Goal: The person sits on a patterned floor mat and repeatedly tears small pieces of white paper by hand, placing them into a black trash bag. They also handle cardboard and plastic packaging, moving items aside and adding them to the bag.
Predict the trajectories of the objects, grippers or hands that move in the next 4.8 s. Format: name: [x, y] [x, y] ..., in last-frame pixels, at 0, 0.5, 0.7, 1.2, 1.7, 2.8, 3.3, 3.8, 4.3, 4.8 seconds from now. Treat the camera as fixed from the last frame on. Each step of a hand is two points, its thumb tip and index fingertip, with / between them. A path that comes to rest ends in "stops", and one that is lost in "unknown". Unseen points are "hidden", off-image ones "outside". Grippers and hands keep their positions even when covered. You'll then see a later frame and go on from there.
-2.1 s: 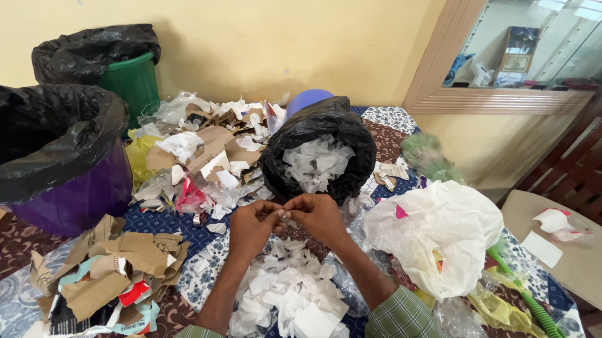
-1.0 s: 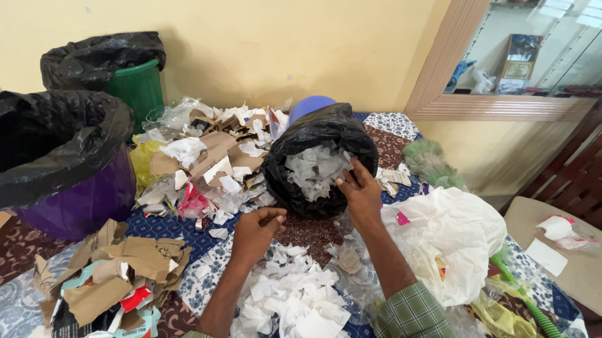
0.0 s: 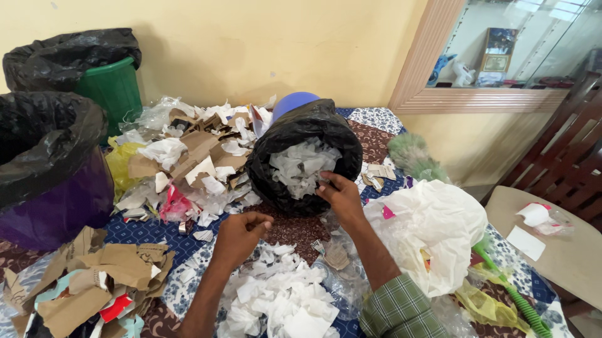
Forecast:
small white paper piece: hidden [284, 251] [277, 252] [275, 236] [269, 217] hidden hidden hidden hidden hidden
thin white paper scraps: hidden hidden hidden hidden hidden hidden hidden [258, 250] [273, 231] [271, 248]
left hand: [269, 223]/[271, 220] [270, 251]/[268, 240] [266, 260]/[271, 243] [272, 237]/[267, 232] [265, 222]/[262, 218] [263, 222]/[266, 213] [259, 231]/[259, 225] [258, 244]/[256, 236] [251, 232]/[251, 227] [247, 268]/[249, 254]
right hand: [321, 187]/[320, 173] [303, 254]/[297, 242] [294, 266]/[285, 243] [279, 242]/[279, 232] [274, 226]/[270, 217] [320, 170]/[327, 151] [320, 187]/[315, 182] [287, 249]/[284, 237] [276, 231]/[282, 232] [277, 240]/[270, 234]

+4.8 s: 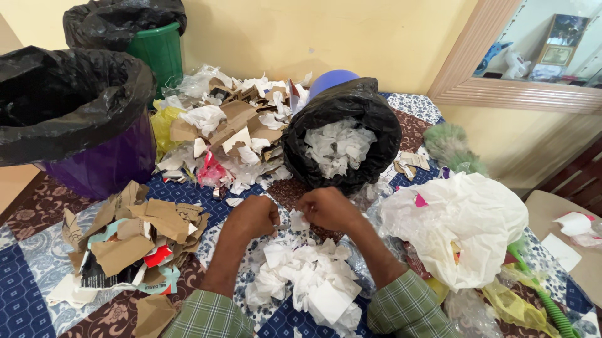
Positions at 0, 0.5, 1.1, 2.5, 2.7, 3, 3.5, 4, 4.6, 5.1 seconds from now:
thin white paper scraps: [298, 221] [286, 232] [289, 205] [290, 189] [290, 190] [297, 190] [311, 192] hidden hidden hidden
left hand: [274, 237]/[276, 224] [266, 223]/[269, 221] [283, 211]/[281, 208] [290, 194]/[292, 195] [289, 195]/[289, 188] [293, 190]/[294, 186] [298, 199]/[307, 191] [301, 210]/[305, 206] [298, 214]/[303, 211] [299, 217]/[301, 214]
right hand: [305, 213]/[299, 207] [291, 242]/[283, 229] [298, 208]/[297, 205] [298, 196]/[295, 186] [298, 197]/[295, 188] [300, 193]/[303, 188] [313, 191]/[314, 187] [356, 166]/[353, 155] [350, 195]/[346, 195] [365, 190]/[369, 185]

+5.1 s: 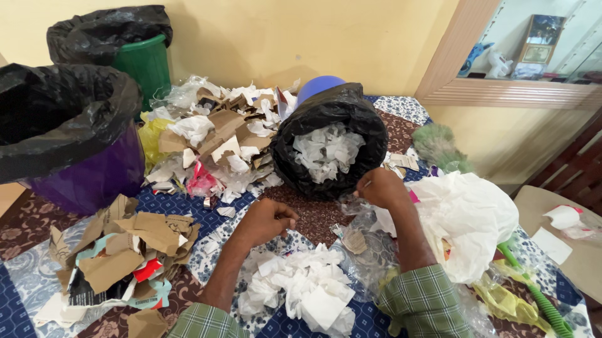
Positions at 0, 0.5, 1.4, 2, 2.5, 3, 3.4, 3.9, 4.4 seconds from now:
beige printed paper scrap: [355, 241] [355, 241] [355, 241] [349, 245] [325, 209] [302, 199] [300, 202] [301, 204] [303, 197]
clear plastic wrapper: [369, 260] [369, 260] [369, 260] [369, 260] [350, 241] [338, 230] hidden hidden hidden
left hand: [293, 224]/[295, 221] [292, 224]/[294, 222] [297, 225]/[301, 222] [310, 230]/[312, 223] [316, 213]/[313, 207] [298, 202]/[295, 202] [298, 203]/[295, 191] [295, 200]/[300, 190] [301, 196]/[300, 190]
right hand: [359, 194]/[362, 190] [335, 232]/[328, 231] [345, 227]/[341, 226] [348, 238]/[344, 235] [330, 206]/[328, 203] [330, 212]/[329, 200] [380, 175]/[394, 159] [306, 196]/[306, 193] [305, 191]/[307, 184]

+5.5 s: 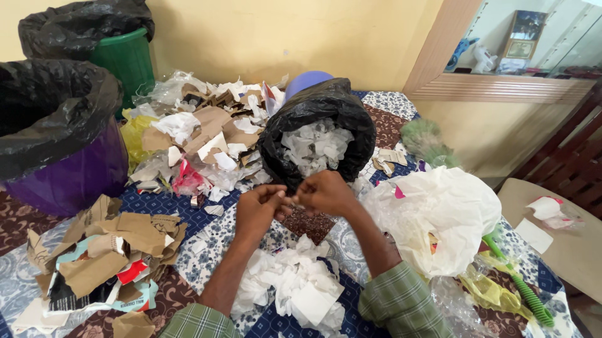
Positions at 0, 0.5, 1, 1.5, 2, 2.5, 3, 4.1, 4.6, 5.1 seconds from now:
crumpled white tissue piece: hidden hidden [290, 245] [280, 220] [296, 214] [291, 211] [294, 199] [275, 202] [282, 190] [281, 187]
left hand: [279, 195]/[284, 191] [278, 197]/[282, 193] [296, 253]/[296, 230] [273, 221]/[278, 210] [267, 215]/[266, 203] [288, 215]/[279, 205] [258, 199]/[261, 194] [264, 201]/[269, 193] [271, 195]/[274, 184] [277, 193]/[276, 189]
right hand: [299, 197]/[301, 200] [328, 171]/[328, 159] [315, 181]/[313, 177] [302, 215]/[298, 209] [299, 214]/[299, 202] [292, 211]/[293, 205] [304, 191]/[303, 185] [284, 191]/[281, 189] [287, 188]/[287, 180] [291, 190]/[287, 181]

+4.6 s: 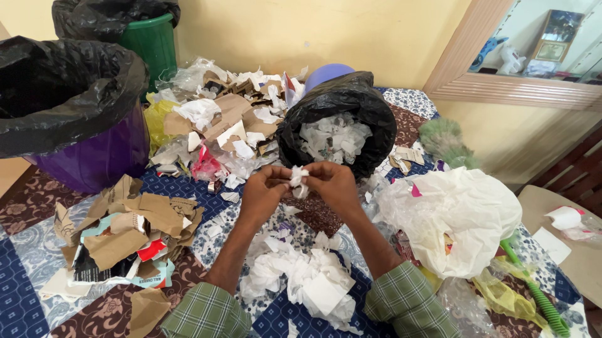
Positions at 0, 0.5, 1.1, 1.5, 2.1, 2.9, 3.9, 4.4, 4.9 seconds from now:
crumpled white tissue piece: [298, 180] [297, 177] [312, 175] [342, 174] hidden hidden hidden hidden hidden
small white paper shred: hidden hidden hidden hidden hidden [316, 193] [307, 192] [297, 206] [296, 192]
left hand: [287, 184]/[290, 174] [293, 183]/[292, 179] [294, 184]/[298, 185] [294, 185]/[297, 188] [294, 185]/[297, 187] [291, 191]/[292, 191] [285, 209]/[294, 202] [292, 202]/[298, 183] [294, 190]/[292, 185]
right hand: [303, 179]/[303, 171] [307, 181]/[303, 172] [311, 182]/[317, 170] [340, 171]/[347, 173] [340, 163]/[346, 164] [334, 179]/[335, 159] [314, 195]/[313, 196] [291, 199]/[299, 205] [298, 186]/[298, 184]

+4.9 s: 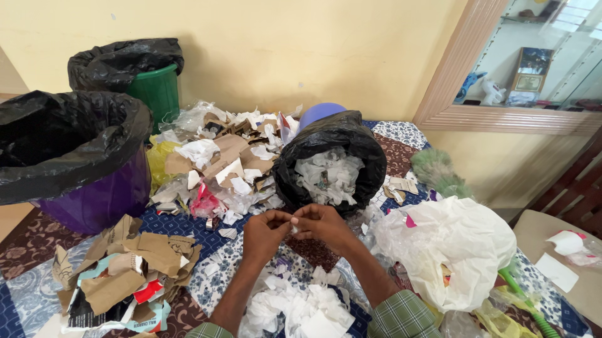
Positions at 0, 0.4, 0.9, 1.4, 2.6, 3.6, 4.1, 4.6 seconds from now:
white tissue strip: hidden hidden hidden hidden [288, 236] [289, 215] [295, 209] [295, 210]
bunch of white tissue paper: [299, 309] [299, 309] [299, 309] [299, 309] [291, 265] stops
left hand: [292, 223]/[290, 219] [297, 230]/[299, 211] [291, 226]/[294, 218] [280, 283]/[263, 260] [288, 242]/[286, 231] [289, 216]/[285, 212] [291, 219]/[295, 210] [290, 214]/[291, 210]
right hand: [296, 220]/[296, 218] [304, 216]/[305, 211] [345, 189]/[343, 178] [329, 292]/[313, 254] [307, 251]/[298, 228] [298, 234]/[304, 221] [298, 209]/[298, 206] [298, 211]/[300, 203]

